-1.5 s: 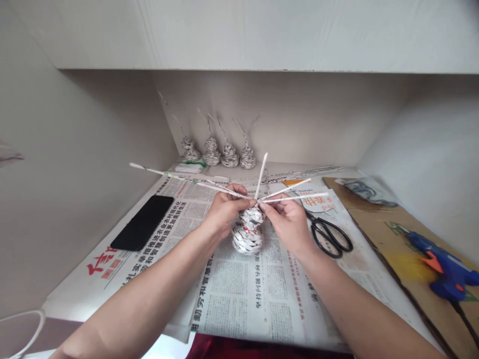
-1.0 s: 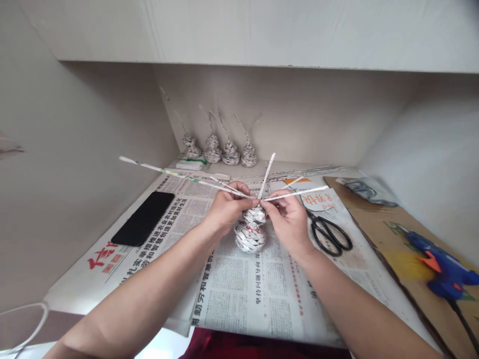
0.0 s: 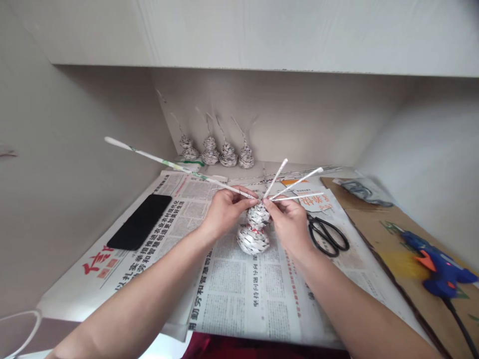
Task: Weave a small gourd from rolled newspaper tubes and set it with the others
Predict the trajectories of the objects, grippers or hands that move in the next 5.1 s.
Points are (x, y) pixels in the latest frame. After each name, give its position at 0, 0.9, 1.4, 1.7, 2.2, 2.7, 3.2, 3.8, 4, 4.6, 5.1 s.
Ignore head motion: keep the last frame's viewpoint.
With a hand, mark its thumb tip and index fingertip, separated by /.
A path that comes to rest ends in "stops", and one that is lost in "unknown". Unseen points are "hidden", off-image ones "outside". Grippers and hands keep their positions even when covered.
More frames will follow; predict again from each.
woven newspaper gourd: (254, 230) (257, 230) (254, 228) (253, 229) (253, 232) (254, 235) (253, 237) (260, 242) (260, 243) (262, 240) (257, 233)
left hand: (259, 201)/(257, 198) (264, 203)/(261, 199) (261, 199)/(257, 199) (260, 200)/(256, 199) (260, 202)/(259, 200) (260, 205)/(260, 203) (260, 209)/(263, 208) (258, 200)/(254, 207) (257, 198)/(251, 206) (261, 199)/(257, 205) (259, 200)/(255, 202)
right hand: (265, 200)/(264, 202) (265, 199)/(265, 202) (265, 197)/(265, 202) (265, 198)/(267, 203) (266, 201)/(266, 201) (262, 204)/(260, 204) (259, 204)/(272, 187) (258, 207)/(263, 207) (259, 204)/(262, 206) (257, 207)/(257, 209) (258, 208)/(260, 208)

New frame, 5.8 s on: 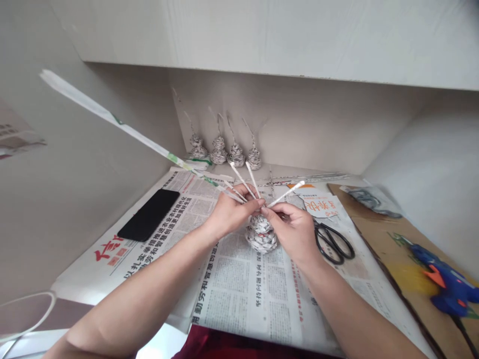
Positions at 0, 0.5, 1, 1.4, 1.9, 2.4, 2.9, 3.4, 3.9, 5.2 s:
left hand: (266, 201)/(262, 201) (269, 207)/(267, 204) (273, 205)/(265, 202) (272, 203)/(267, 206) (270, 202)/(265, 203) (268, 204)/(267, 205) (272, 206)/(268, 204) (269, 203)/(265, 204) (271, 218)/(279, 215) (267, 204)/(262, 206)
right hand: (263, 209)/(264, 213) (272, 203)/(273, 212) (274, 203)/(275, 212) (273, 204)/(276, 212) (272, 205)/(275, 213) (273, 203)/(274, 212) (272, 206)/(272, 213) (272, 206)/(273, 214) (269, 210)/(270, 215) (264, 212)/(263, 215)

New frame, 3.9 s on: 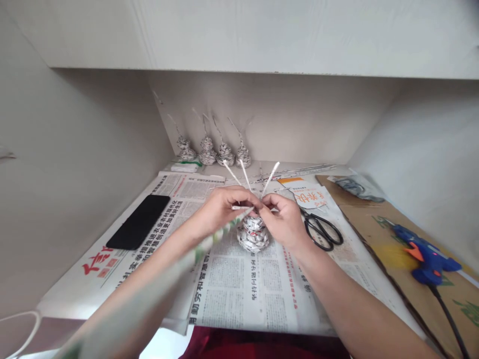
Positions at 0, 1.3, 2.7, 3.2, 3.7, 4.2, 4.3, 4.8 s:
woven newspaper gourd: (253, 231) (254, 233) (261, 230) (258, 227) (255, 224) (243, 223) stops
left hand: (258, 212)/(266, 209) (255, 200)/(250, 202) (263, 200)/(258, 200) (263, 199)/(254, 202) (263, 202)/(257, 204) (253, 194)/(245, 196) (249, 190)/(241, 193) (248, 190)/(240, 191)
right hand: (258, 206)/(259, 210) (253, 208)/(252, 211) (261, 200)/(264, 204) (260, 201)/(263, 195) (265, 197)/(267, 201) (272, 200)/(272, 205) (286, 210)/(288, 212) (317, 236)/(321, 235)

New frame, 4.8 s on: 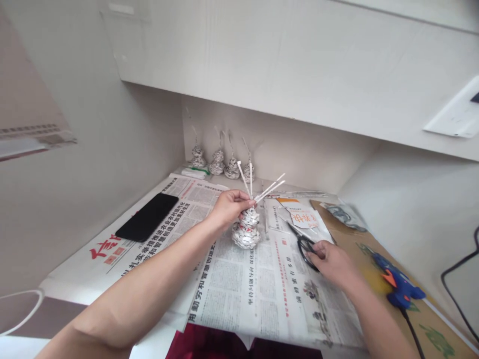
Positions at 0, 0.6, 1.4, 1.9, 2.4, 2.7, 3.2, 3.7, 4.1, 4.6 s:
woven newspaper gourd: (247, 228) (247, 235) (247, 239) (248, 239) (251, 240) (248, 240) (247, 240) (249, 239) (247, 238) (256, 234)
black scissors: (305, 245) (286, 239) (277, 235) (294, 239) (306, 235) (318, 245) stops
left hand: (259, 202)/(250, 202) (261, 208)/(254, 208) (261, 212)/(256, 211) (264, 213)/(256, 211) (267, 216)/(259, 215) (266, 217)/(259, 216) (263, 216)/(259, 216) (263, 216)/(261, 214) (263, 215)/(258, 216) (264, 209)/(259, 212)
right hand: (308, 254)/(312, 253) (281, 249)/(287, 244) (273, 241)/(281, 245) (285, 244)/(294, 252) (301, 238)/(300, 232) (270, 217)/(265, 212) (265, 212)/(265, 214) (264, 209)/(267, 212) (267, 200)/(264, 200) (262, 212)/(261, 212)

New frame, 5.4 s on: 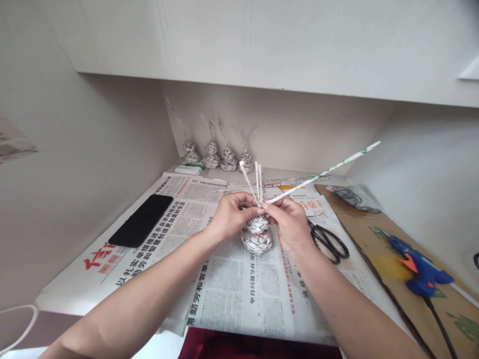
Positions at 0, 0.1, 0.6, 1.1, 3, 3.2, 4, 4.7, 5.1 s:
black scissors: (322, 237) (322, 237) (311, 227) (318, 240) hidden (316, 232) (321, 232) stops
left hand: (268, 212)/(261, 207) (267, 211)/(262, 207) (268, 209)/(253, 201) (269, 213)/(256, 209) (269, 213)/(263, 199) (270, 211)/(260, 195) (264, 210)/(253, 193) (261, 201)/(254, 204) (261, 200)/(256, 203)
right hand: (263, 202)/(267, 205) (264, 202)/(269, 206) (308, 230)/(309, 230) (326, 250)/(327, 247) unknown

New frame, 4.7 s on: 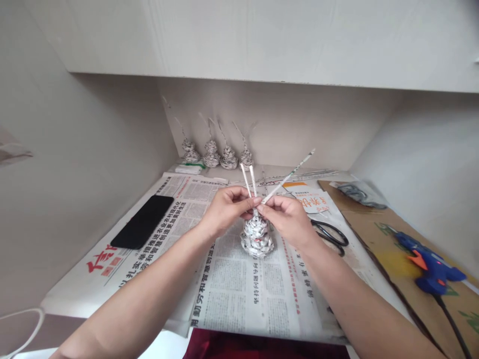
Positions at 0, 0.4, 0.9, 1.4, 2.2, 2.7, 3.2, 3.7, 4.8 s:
woven newspaper gourd: (257, 235) (256, 236) (260, 235) (260, 235) (262, 250) (264, 251) (265, 252) (261, 247) (257, 233)
left hand: (263, 201)/(256, 203) (262, 200)/(257, 202) (261, 195)/(259, 200) (262, 205)/(260, 202) (263, 219)/(263, 215) (269, 222)/(260, 216) (269, 223)/(258, 213) (266, 209)/(260, 199) (266, 205)/(260, 204)
right hand: (256, 207)/(260, 212) (257, 209)/(260, 213) (263, 203)/(269, 208) (263, 202)/(267, 209) (260, 214)/(267, 218) (262, 217)/(265, 220) (264, 218)/(264, 220) (262, 215)/(260, 212) (264, 206)/(265, 205)

